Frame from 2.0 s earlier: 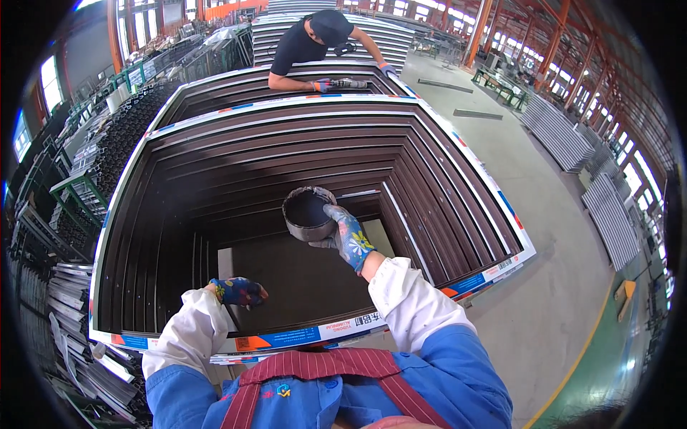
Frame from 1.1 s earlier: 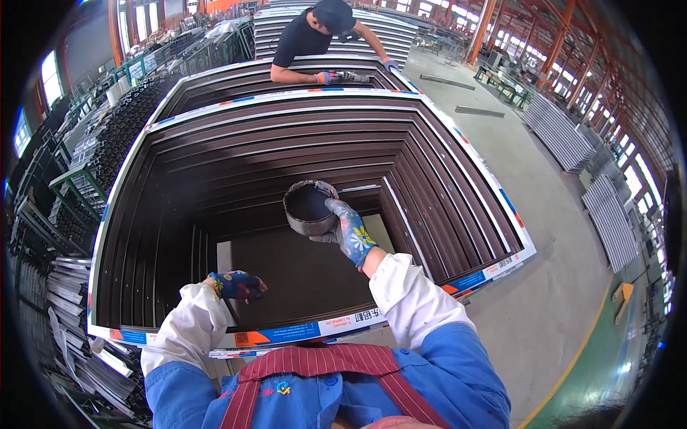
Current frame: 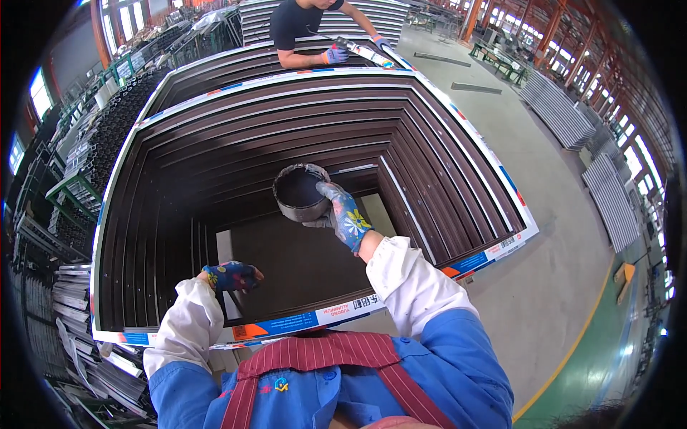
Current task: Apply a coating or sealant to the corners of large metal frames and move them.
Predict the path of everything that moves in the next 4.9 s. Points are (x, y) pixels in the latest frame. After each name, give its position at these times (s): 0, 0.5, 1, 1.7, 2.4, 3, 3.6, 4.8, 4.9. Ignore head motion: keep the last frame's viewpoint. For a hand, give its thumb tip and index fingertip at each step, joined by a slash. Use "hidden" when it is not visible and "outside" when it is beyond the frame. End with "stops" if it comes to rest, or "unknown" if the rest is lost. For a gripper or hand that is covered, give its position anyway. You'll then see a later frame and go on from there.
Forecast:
small round metal cup: (302, 192) (301, 192) (305, 192) (299, 192) (300, 191) (301, 190) (323, 186) (520, 395) (525, 396)
left hand: (253, 282)/(262, 278) (254, 285)/(262, 279) (256, 286)/(264, 281) (249, 282)/(257, 279) (249, 282)/(258, 281) (246, 268)/(249, 277) (227, 262)/(227, 265) (421, 221)/(431, 206) (452, 211)/(461, 195)
right hand: (322, 185)/(316, 184) (322, 185)/(317, 184) (324, 185)/(317, 185) (317, 182)/(311, 184) (315, 182)/(307, 181) (317, 181)/(310, 182) (347, 179)/(333, 175) (524, 405)/(523, 397) (530, 405)/(529, 397)

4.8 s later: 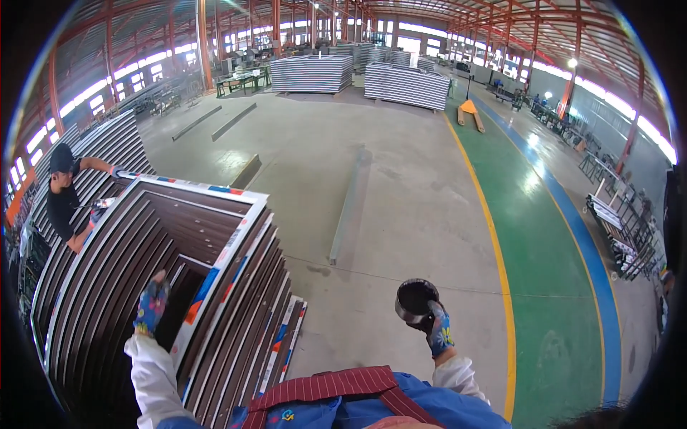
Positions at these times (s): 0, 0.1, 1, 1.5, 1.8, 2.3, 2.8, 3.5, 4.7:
small round metal cup: (416, 301) (427, 294) (411, 204) (364, 169) (329, 165) (268, 159) (223, 159) (193, 158) (150, 163)
left hand: (164, 290)/(162, 275) (182, 261)/(177, 246) (208, 190)/(193, 178) (203, 200)/(193, 178) (204, 193)/(190, 176) (176, 187)/(161, 178) (180, 181)/(159, 181) (167, 164)/(161, 153) (145, 155)/(144, 154)
right hand: (431, 303)/(426, 297) (441, 295)/(436, 289) (423, 203)/(418, 204) (374, 164)/(368, 166) (338, 158)/(333, 163) (275, 152)/(272, 156) (230, 151)/(226, 157) (197, 148)/(193, 155) (155, 157)/(152, 158)

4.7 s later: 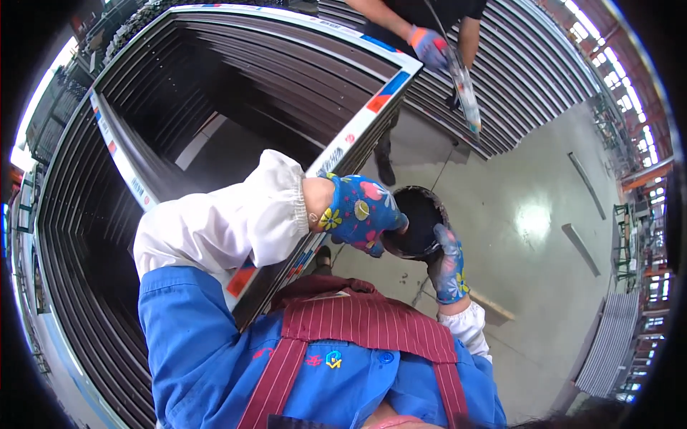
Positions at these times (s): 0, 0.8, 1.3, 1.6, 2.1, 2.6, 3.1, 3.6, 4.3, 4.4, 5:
small round metal cup: (414, 222) (441, 168) (453, 167) (450, 162) (450, 162) (452, 161) (455, 163) (456, 164) (450, 160) (461, 148) (449, 152)
left hand: (376, 247)/(399, 230) (353, 97)/(388, 76) (373, 101)/(405, 78) (374, 91)/(396, 73) (374, 99)/(401, 77) (370, 90)/(387, 71) (376, 97)/(399, 77) (377, 86)/(385, 85) (397, 92)/(398, 91) (414, 107)/(412, 108) (351, 92)/(366, 77)
right hand: (433, 241)/(433, 224) (466, 170)/(459, 163) (474, 169)/(466, 161) (472, 163)/(463, 157) (471, 163)/(465, 155) (474, 161)/(468, 155) (475, 164)/(470, 158) (478, 163)/(474, 159) (469, 162)/(462, 156) (467, 161)/(463, 156) (470, 149)/(466, 144)

